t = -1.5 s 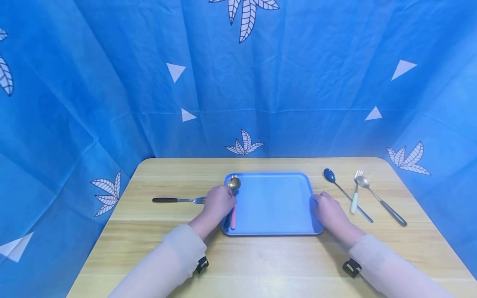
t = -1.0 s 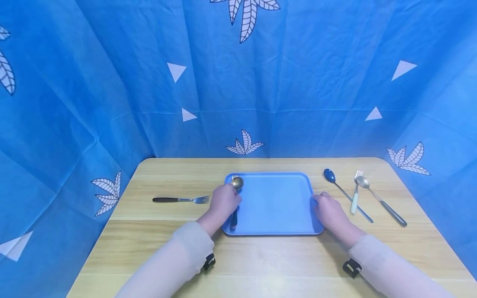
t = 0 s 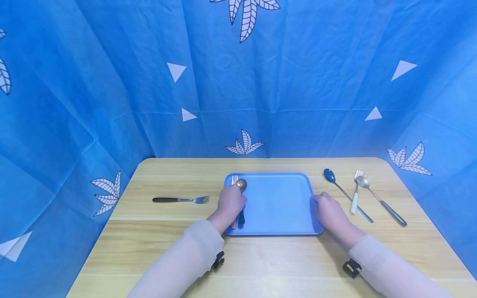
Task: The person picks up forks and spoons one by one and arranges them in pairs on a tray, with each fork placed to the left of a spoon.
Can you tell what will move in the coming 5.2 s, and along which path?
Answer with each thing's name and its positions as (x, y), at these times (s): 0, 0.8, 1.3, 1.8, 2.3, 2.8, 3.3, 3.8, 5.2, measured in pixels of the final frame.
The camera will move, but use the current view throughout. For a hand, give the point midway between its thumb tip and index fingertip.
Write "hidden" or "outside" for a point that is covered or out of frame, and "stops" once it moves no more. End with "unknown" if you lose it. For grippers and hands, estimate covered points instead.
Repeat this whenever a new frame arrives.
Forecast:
left hand: (238, 202) (239, 199) (240, 199) (240, 197) (240, 197) (240, 197) (240, 199) (238, 198) (213, 198)

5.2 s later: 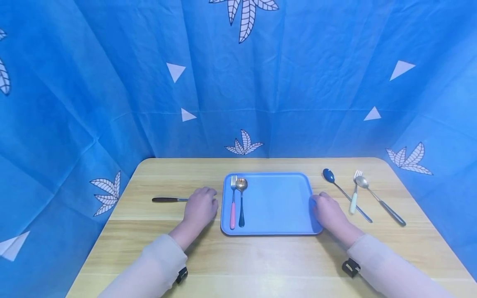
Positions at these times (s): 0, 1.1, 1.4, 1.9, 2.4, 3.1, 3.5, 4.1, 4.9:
fork with dark brown handle: (180, 199) (180, 199) (180, 199) (180, 200) (180, 201) (181, 204) (184, 205) (190, 207) (198, 205)
left hand: (212, 198) (188, 199) (185, 202) (183, 202) (184, 202) (187, 205) (189, 206) (194, 205) (201, 202)

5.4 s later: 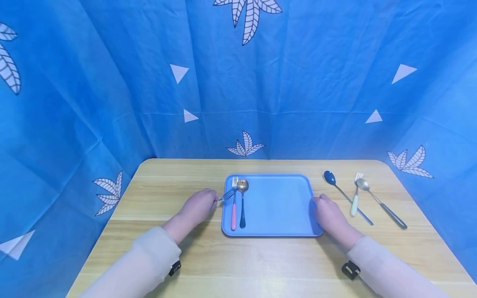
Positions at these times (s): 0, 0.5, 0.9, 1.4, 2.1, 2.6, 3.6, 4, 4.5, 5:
fork with dark brown handle: (210, 206) (220, 208) (231, 210) (240, 207) (248, 206) (254, 206) (261, 206) stops
left hand: (212, 203) (224, 204) (231, 206) (240, 204) (249, 199) (255, 200) (258, 199) stops

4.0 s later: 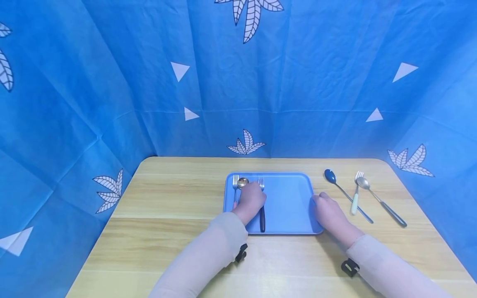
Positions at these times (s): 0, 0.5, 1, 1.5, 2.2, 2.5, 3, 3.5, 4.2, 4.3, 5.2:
left hand: (259, 197) (259, 198) (260, 198) (260, 198) (260, 198) (260, 197) (259, 198) (260, 198) (256, 201) (256, 202) (239, 201)

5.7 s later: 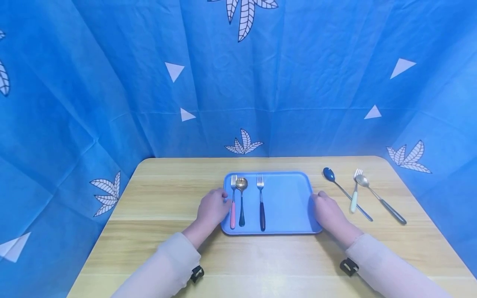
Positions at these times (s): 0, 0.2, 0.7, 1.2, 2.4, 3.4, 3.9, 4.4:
left hand: (225, 199) (221, 200) (219, 203) (220, 205) stops
right hand: (313, 203) (313, 203) (313, 203) (313, 203) (310, 201) (337, 190) (350, 186) (363, 187)

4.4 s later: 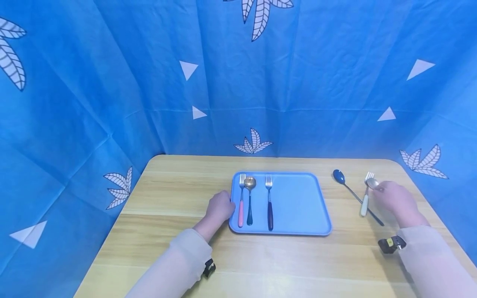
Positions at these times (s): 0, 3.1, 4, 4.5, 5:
silver spoon with gray handle: (394, 204) (380, 202) (354, 201) (338, 202) (322, 202)
right hand: (375, 190) (377, 197) (352, 202) (334, 200) (321, 205)

